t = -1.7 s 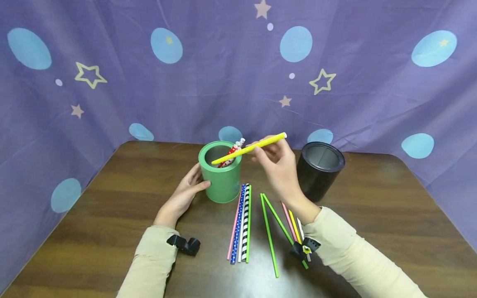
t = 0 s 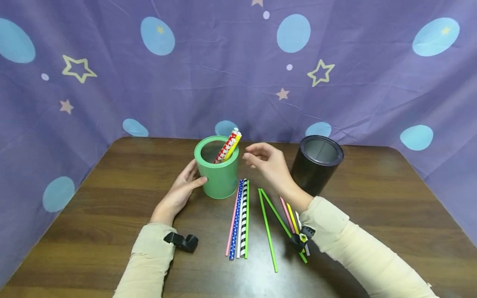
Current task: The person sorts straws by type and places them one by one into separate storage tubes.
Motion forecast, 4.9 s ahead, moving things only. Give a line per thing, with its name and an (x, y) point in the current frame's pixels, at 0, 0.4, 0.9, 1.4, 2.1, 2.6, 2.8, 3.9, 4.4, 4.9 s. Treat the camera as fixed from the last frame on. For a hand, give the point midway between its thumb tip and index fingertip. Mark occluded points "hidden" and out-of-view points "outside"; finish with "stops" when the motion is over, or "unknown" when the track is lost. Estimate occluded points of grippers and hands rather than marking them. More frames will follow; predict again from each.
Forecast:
black and white striped straw: (244, 217) (244, 217) (244, 217) (241, 219) (256, 217) (255, 215) (257, 213) (254, 168) (264, 151) (260, 145)
right hand: (240, 154) (240, 170) (241, 188) (237, 196) (240, 197) (243, 198) (245, 196) (258, 153) (275, 142) (272, 139)

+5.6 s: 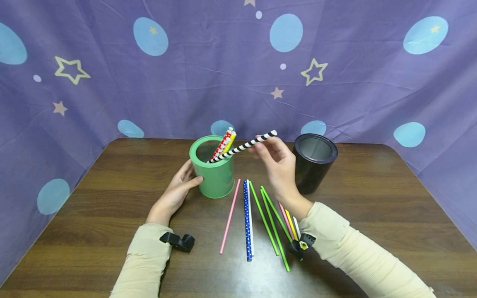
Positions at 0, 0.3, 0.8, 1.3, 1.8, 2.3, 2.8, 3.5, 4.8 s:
black and white striped straw: (241, 148) (231, 152) (217, 152) stops
blue straw with white dots: (247, 220) (247, 220) (247, 220) (247, 220) (247, 220) (247, 222) (248, 225) (244, 227) (244, 197)
right hand: (252, 142) (249, 142) (245, 148) (240, 164) (239, 180) (239, 191) (236, 194) (231, 196) (248, 165)

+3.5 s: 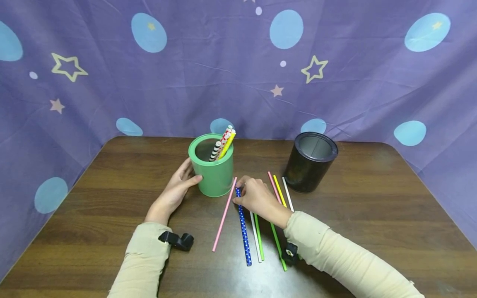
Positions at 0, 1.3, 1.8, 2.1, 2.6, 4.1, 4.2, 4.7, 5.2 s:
blue straw with white dots: (243, 226) (243, 195) (249, 171) (253, 158) (251, 149) (215, 155) stops
right hand: (231, 194) (247, 163) (265, 145) (276, 141) (271, 142) (252, 150) (255, 149) (281, 137) (315, 127)

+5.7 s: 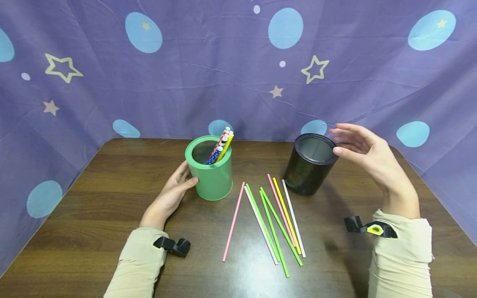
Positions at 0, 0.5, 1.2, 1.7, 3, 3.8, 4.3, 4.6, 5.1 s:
right hand: (330, 138) (339, 146) (321, 158) (316, 157) stops

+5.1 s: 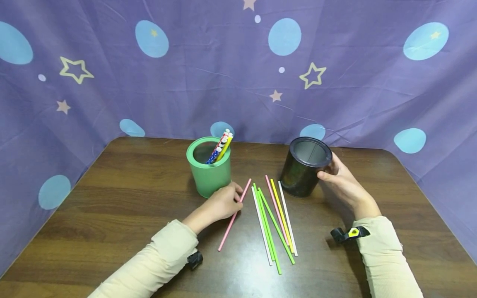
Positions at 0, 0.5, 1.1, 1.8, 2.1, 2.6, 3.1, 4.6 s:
thin pink straw: (235, 214) (251, 195) (270, 158) (286, 126) (292, 135) (294, 146) (297, 153) (298, 153)
left hand: (237, 199) (248, 180) (269, 150) (284, 121) (290, 129) (291, 139) (285, 150) (251, 198)

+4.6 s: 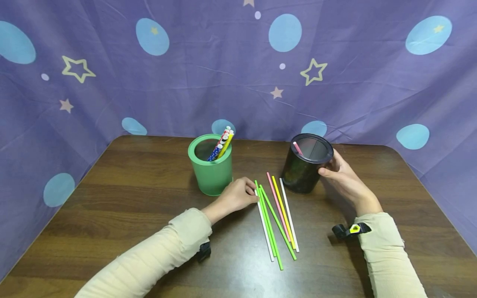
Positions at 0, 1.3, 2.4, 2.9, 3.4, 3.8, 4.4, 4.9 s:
thin white straw: (264, 224) (243, 218) (260, 189) (271, 155) (280, 136) (283, 131) (293, 142) (320, 149)
left hand: (252, 194) (248, 190) (263, 158) (263, 132) (259, 119) (264, 122) (276, 131) (279, 136)

